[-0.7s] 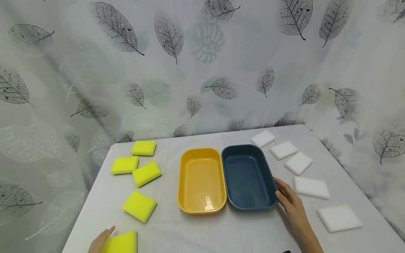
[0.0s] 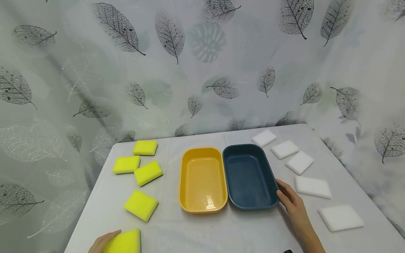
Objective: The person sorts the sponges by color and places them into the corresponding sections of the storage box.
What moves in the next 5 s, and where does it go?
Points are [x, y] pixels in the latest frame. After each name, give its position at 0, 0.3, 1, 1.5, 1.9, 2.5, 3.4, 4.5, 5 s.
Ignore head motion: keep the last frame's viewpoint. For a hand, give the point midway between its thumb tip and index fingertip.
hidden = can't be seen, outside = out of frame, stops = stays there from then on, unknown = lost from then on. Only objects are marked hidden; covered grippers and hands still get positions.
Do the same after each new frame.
yellow sponge: [124, 243] [127, 240] [150, 213] [169, 200] [184, 192] [214, 183] [242, 170] [249, 182] [249, 187]
left hand: [125, 246] [128, 243] [152, 212] [169, 200] [184, 193] [213, 184] [241, 171] [248, 181] [250, 189]

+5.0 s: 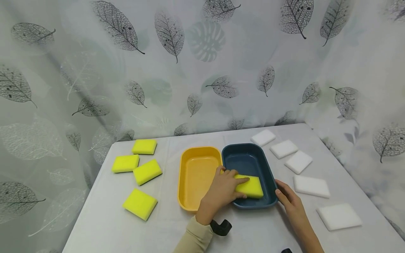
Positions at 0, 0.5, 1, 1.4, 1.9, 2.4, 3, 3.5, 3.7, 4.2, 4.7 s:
yellow sponge: [248, 186] [248, 193] stops
left hand: [249, 188] [247, 192] [247, 192] [247, 189] [237, 188] [216, 186] [190, 184] [169, 180] [158, 181] [146, 185] [146, 189]

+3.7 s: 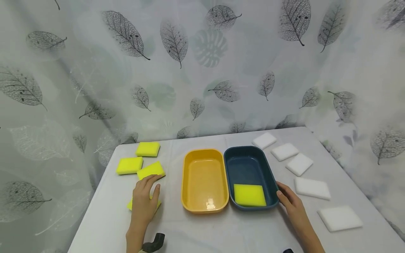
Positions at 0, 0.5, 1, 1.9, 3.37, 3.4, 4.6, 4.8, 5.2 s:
yellow sponge: [143, 205] [143, 205] [143, 205] [148, 208] [149, 207] [149, 207] [159, 189] [165, 186] [184, 182]
left hand: [162, 182] [150, 186] [149, 190] [151, 198] [151, 205] [151, 205] [161, 187] [167, 185] [184, 182]

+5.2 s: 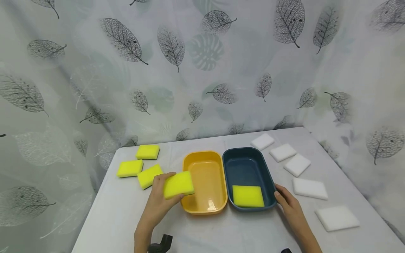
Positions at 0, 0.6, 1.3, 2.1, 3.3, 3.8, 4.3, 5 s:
yellow sponge: [178, 185] [211, 181] [240, 182] [251, 181] [248, 173] [248, 173] [249, 174] [247, 168]
left hand: [182, 184] [215, 181] [242, 181] [252, 181] [247, 179] [244, 179] [245, 177] [243, 174]

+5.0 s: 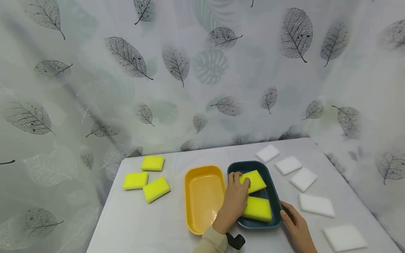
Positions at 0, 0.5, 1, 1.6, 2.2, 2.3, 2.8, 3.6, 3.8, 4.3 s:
left hand: [249, 188] [248, 187] [248, 190] [234, 183] [193, 185] [187, 186] [177, 194] [167, 192] stops

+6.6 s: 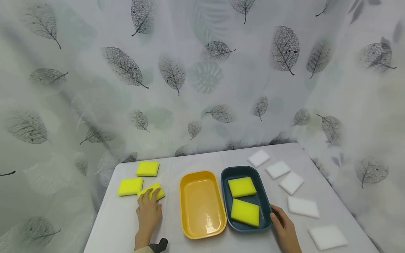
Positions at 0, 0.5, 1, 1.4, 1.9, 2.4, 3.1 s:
yellow sponge: [151, 193] [152, 194] [153, 192] [152, 192] [155, 194] [161, 197] [165, 194]

